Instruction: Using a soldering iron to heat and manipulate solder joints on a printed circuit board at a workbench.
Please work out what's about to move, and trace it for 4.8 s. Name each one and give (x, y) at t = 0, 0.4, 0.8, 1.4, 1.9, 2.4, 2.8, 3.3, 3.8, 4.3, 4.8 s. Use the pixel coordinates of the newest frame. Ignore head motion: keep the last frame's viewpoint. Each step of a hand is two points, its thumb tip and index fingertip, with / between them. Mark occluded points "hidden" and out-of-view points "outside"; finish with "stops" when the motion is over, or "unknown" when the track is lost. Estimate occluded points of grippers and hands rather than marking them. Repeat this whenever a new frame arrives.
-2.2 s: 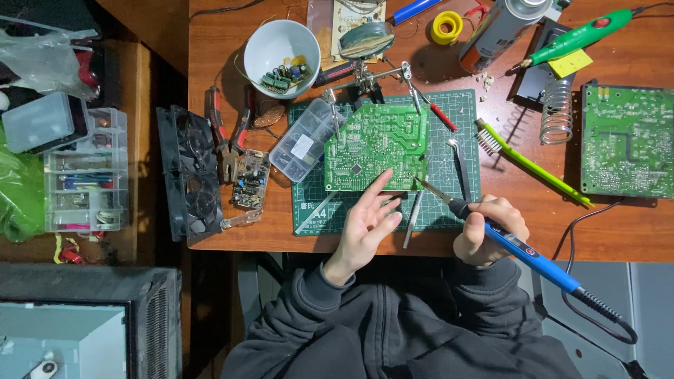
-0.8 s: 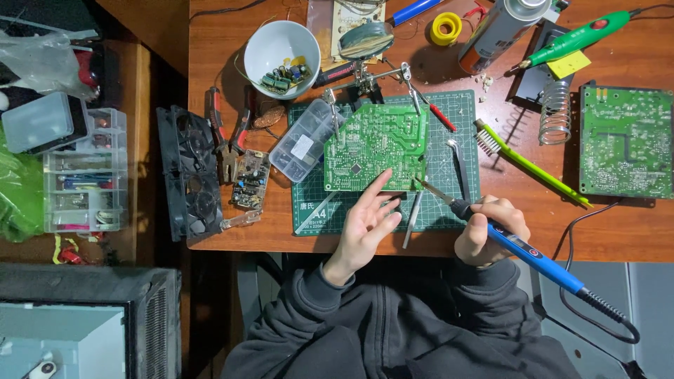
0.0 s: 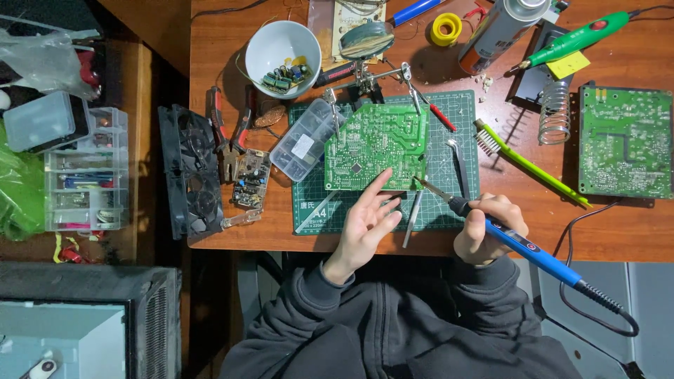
blue soldering iron: (523, 246) (527, 247) (528, 247) (527, 247) (527, 247) (528, 247) (527, 248) (528, 248) (543, 242) (523, 240) (516, 239)
green circuit board with a cut corner: (376, 148) (377, 148) (376, 147) (376, 147) (376, 147) (375, 148) (376, 148) (375, 148) (362, 146) stops
left hand: (397, 217)/(388, 171) (397, 216)/(388, 172) (397, 216)/(388, 171) (397, 216)/(388, 171) (398, 216)/(388, 171) (398, 217)/(388, 170) (398, 216)/(388, 171) (397, 217)/(389, 171) (378, 219)/(358, 168) stops
right hand: (480, 207)/(476, 204) (481, 208)/(476, 206) (483, 208)/(479, 206) (482, 209)/(478, 205) (479, 208)/(474, 205) (480, 210)/(478, 207) (480, 208)/(476, 205) (483, 209)/(479, 207) (505, 215)/(496, 211) (482, 213)/(476, 209) (474, 210)/(470, 205)

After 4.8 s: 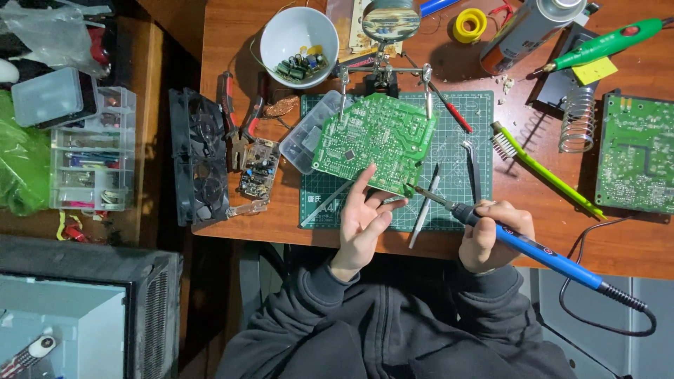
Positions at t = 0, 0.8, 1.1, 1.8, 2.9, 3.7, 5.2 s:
blue soldering iron: (530, 247) (531, 245) (530, 245) (534, 246) (531, 243) (531, 245) (546, 249)
right hand: (487, 215)/(483, 210) (490, 212)/(485, 208) (488, 211)/(484, 206) (493, 211)/(486, 206) (489, 209)/(486, 204) (491, 211)/(485, 204) (505, 218)/(498, 213)

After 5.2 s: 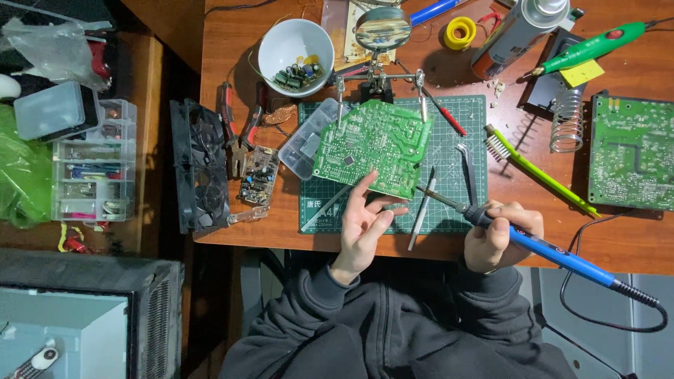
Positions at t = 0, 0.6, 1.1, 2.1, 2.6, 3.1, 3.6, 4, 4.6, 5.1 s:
left hand: (387, 215)/(373, 171) (395, 218)/(381, 181) (394, 217)/(387, 188) (389, 212)/(386, 190) (393, 216)/(379, 185) stops
right hand: (501, 218)/(493, 213) (503, 218)/(496, 214) (507, 220)/(496, 215) (506, 218)/(496, 212) (500, 210)/(492, 206) (496, 205)/(490, 200) (498, 208)/(489, 204) (496, 206)/(487, 201) (497, 210)/(489, 203) (499, 212)/(492, 206)

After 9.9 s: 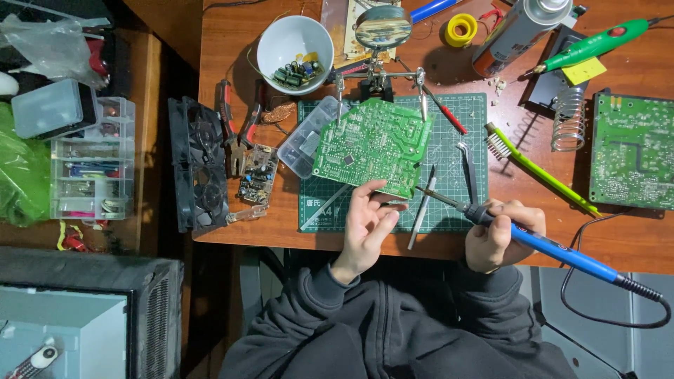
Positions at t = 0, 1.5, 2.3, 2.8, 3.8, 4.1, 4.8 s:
blue soldering iron: (542, 245) (537, 259) (536, 266) (532, 266) (533, 261) (535, 260) (538, 258)
left hand: (395, 215)/(383, 184) (409, 221)/(393, 176) (407, 218)/(401, 179) stops
right hand: (502, 213)/(493, 212) (502, 221)/(496, 216) (497, 225)/(498, 225) (494, 226)/(493, 225) (495, 222)/(492, 220) (495, 222)/(493, 219) (501, 220)/(496, 219)

